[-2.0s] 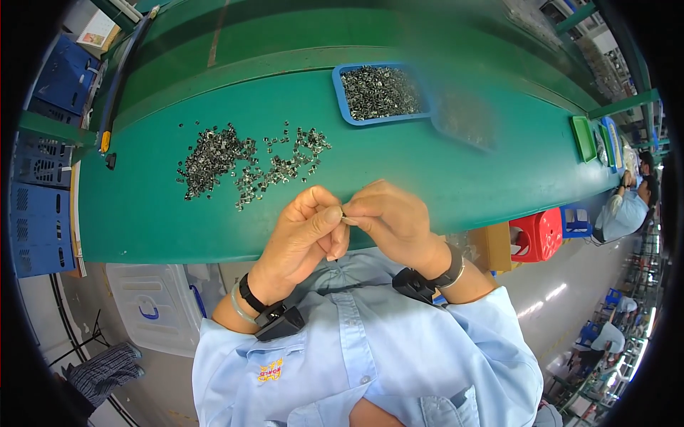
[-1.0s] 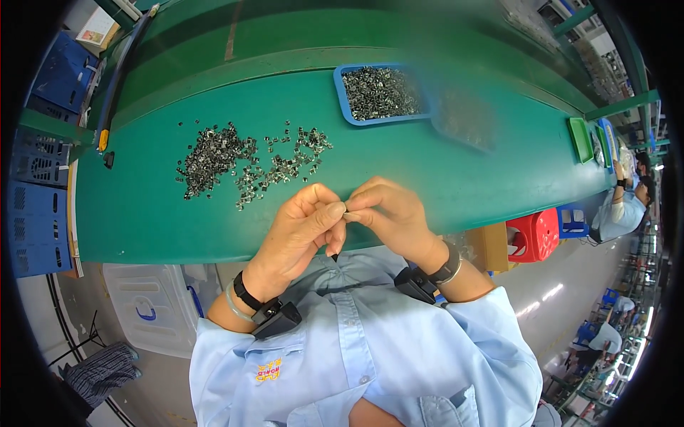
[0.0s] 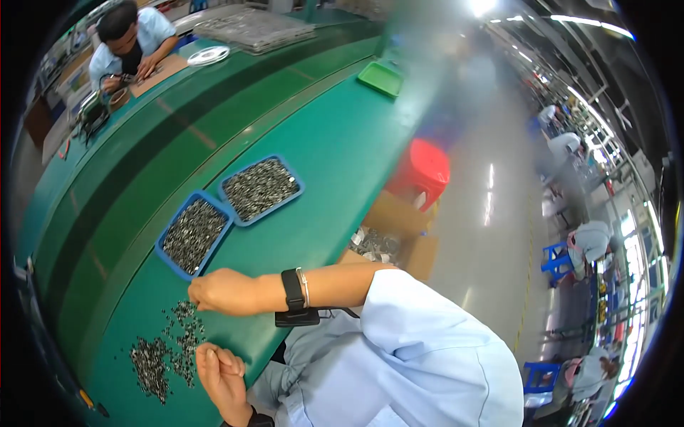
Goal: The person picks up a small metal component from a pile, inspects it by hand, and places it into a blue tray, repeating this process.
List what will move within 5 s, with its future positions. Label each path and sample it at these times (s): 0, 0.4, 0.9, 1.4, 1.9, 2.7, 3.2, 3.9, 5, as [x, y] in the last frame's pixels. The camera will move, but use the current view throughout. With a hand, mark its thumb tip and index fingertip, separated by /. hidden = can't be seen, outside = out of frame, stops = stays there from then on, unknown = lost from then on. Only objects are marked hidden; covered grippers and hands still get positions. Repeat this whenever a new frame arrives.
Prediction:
small metal component: hidden hidden hidden [224, 333] [225, 332] [229, 341] [225, 340] [230, 345] hidden
left hand: [207, 350]/[214, 349] [211, 343]/[220, 342] [217, 339]/[224, 336] [216, 337]/[225, 334] [216, 337]/[224, 334] [219, 343]/[228, 345] [211, 346]/[222, 345] [217, 349]/[226, 350] [217, 348]/[227, 344]
right hand: [205, 311]/[201, 301] [223, 348]/[192, 341] [232, 341]/[203, 329] [233, 332]/[224, 327] [235, 332]/[225, 327] [239, 341]/[231, 337] [233, 341]/[227, 336] [237, 346]/[232, 342] [229, 318]/[219, 310]

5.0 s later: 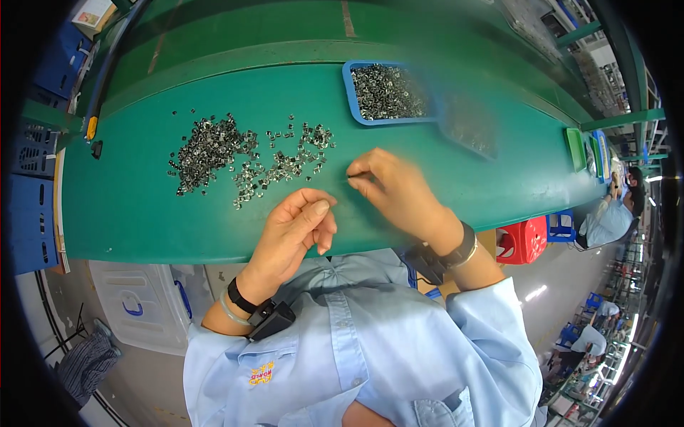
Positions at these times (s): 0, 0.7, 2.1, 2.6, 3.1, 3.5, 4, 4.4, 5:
small metal component: [348, 176] [344, 203] [344, 197] [347, 210] [350, 195] hidden hidden hidden hidden
small metal component: hidden hidden hidden hidden hidden hidden [339, 164] [346, 192] [348, 194]
left hand: [320, 201]/[331, 206] [333, 199]/[342, 204] [331, 191]/[337, 200] [332, 201]/[337, 207] [323, 191]/[336, 202] [310, 194]/[323, 200] [317, 195]/[328, 199] [334, 190]/[344, 191] [337, 191]/[346, 192]
right hand: [354, 187]/[355, 172] [348, 215]/[342, 191] [350, 203]/[354, 194] [349, 214]/[352, 205] [357, 195]/[361, 186] [362, 132]/[365, 120] [342, 173]/[339, 149] [351, 203]/[332, 166] [357, 199]/[357, 188]

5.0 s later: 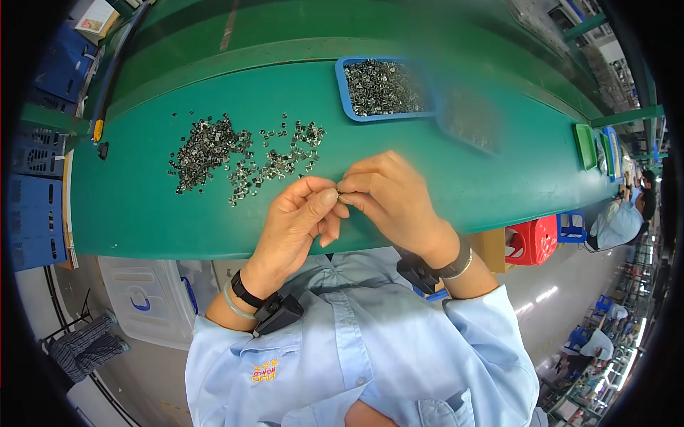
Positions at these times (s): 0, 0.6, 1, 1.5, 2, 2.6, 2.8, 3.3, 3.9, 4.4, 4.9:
small metal component: [339, 192] [341, 199] [345, 194] [345, 209] [345, 207] [348, 204] [348, 207] [347, 214] hidden hidden hidden
left hand: [327, 189]/[337, 190] [328, 193]/[335, 198] [331, 191]/[335, 197] [330, 203]/[334, 207] [335, 203]/[335, 209] [336, 201]/[342, 205] [336, 202]/[341, 206] [335, 204]/[337, 212] [320, 198]/[331, 201] stops
right hand: [348, 197]/[347, 186] [345, 209]/[347, 197] [350, 200]/[351, 189] [349, 211]/[352, 204] [350, 213]/[352, 205] [351, 208]/[355, 199] [352, 212]/[355, 204] [350, 216]/[354, 207] [380, 105]/[381, 94] [337, 142]/[338, 134] [334, 142]/[336, 134]

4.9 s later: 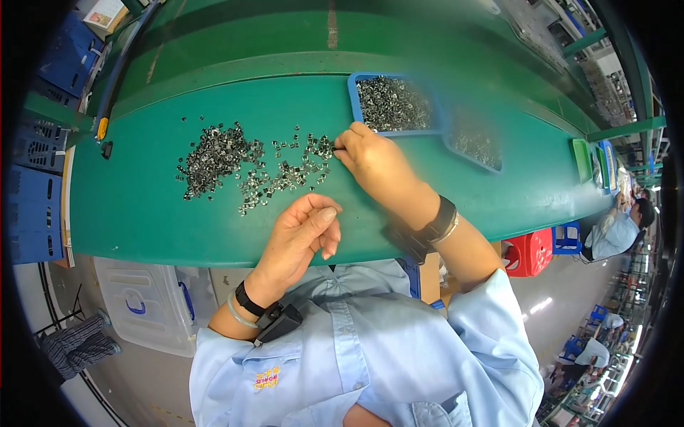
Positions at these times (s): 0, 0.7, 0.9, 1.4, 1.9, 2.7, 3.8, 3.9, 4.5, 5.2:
small metal component: [335, 148] [351, 198] [351, 200] [351, 212] [355, 215] [351, 216] [345, 202] [345, 202] [343, 204] [344, 209]
left hand: [328, 209]/[336, 210] [340, 197]/[352, 199] [341, 199]/[352, 202] [339, 205]/[344, 212] [339, 204]/[347, 214] [343, 203]/[344, 217] [334, 196]/[349, 207] [333, 196]/[348, 205] [333, 199]/[336, 207] [337, 204]/[338, 210]
right hand: [342, 155]/[344, 148] [357, 205]/[358, 192] [360, 206]/[362, 195] [356, 218]/[360, 207] [359, 219]/[364, 210] [355, 219]/[359, 212] [352, 209]/[354, 198] [352, 208]/[353, 198] [355, 212]/[355, 201] [355, 215]/[354, 207]

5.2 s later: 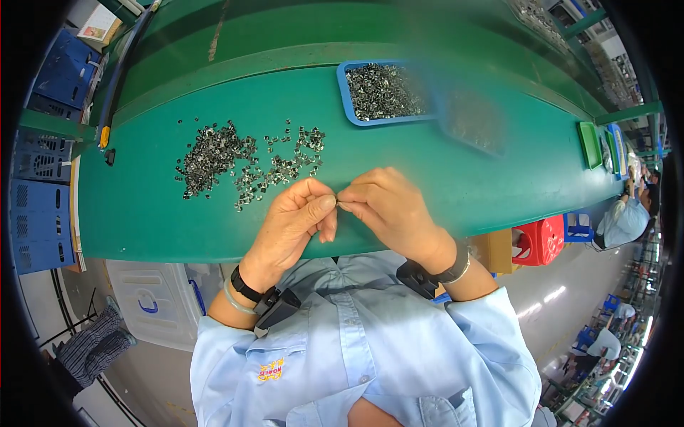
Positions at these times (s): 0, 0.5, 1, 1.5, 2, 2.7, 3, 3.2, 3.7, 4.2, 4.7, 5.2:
small metal component: [337, 201] [337, 196] [341, 196] [378, 117] hidden hidden hidden hidden hidden hidden hidden hidden
small metal component: hidden hidden hidden hidden hidden [336, 142] [343, 177] [346, 185] [342, 195] [340, 197] [341, 201] [334, 199]
left hand: [328, 196]/[331, 202] [327, 192]/[334, 197] [328, 192]/[342, 196] [317, 190]/[335, 192] [319, 199]/[333, 199] [315, 199]/[333, 198] [326, 187]/[342, 188] [333, 185]/[344, 188] [330, 192]/[337, 198] stops
right hand: [349, 207]/[346, 198] [348, 204]/[346, 194] [348, 203]/[351, 189] [384, 126]/[390, 115] [337, 136]/[324, 124] [343, 149]/[340, 139] [352, 182]/[348, 169] [350, 193]/[348, 180] [353, 202]/[350, 190] [351, 202]/[349, 191] [350, 202]/[347, 196] [345, 204]/[343, 198]

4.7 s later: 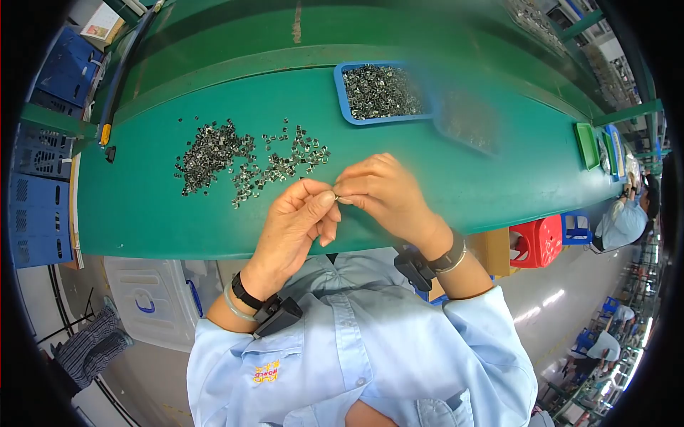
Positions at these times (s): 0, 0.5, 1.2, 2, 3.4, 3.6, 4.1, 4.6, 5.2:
small metal component: [337, 197] [330, 195] [326, 188] [332, 202] [333, 216] [335, 219] [333, 208] [334, 208] [330, 202]
left hand: [325, 194]/[333, 195] [323, 194]/[335, 194] [321, 193]/[331, 193] [323, 204]/[332, 204] [321, 211]/[322, 217] [324, 213]/[323, 218] [318, 203]/[325, 214] [318, 200]/[325, 210] [322, 197]/[328, 207]
right hand: [345, 199]/[342, 192] [341, 200]/[339, 194] [339, 196]/[334, 186] [349, 203]/[345, 192] [339, 220]/[340, 210] [339, 223]/[340, 213] [337, 215]/[340, 205] [339, 214]/[344, 204] [335, 209]/[340, 200]

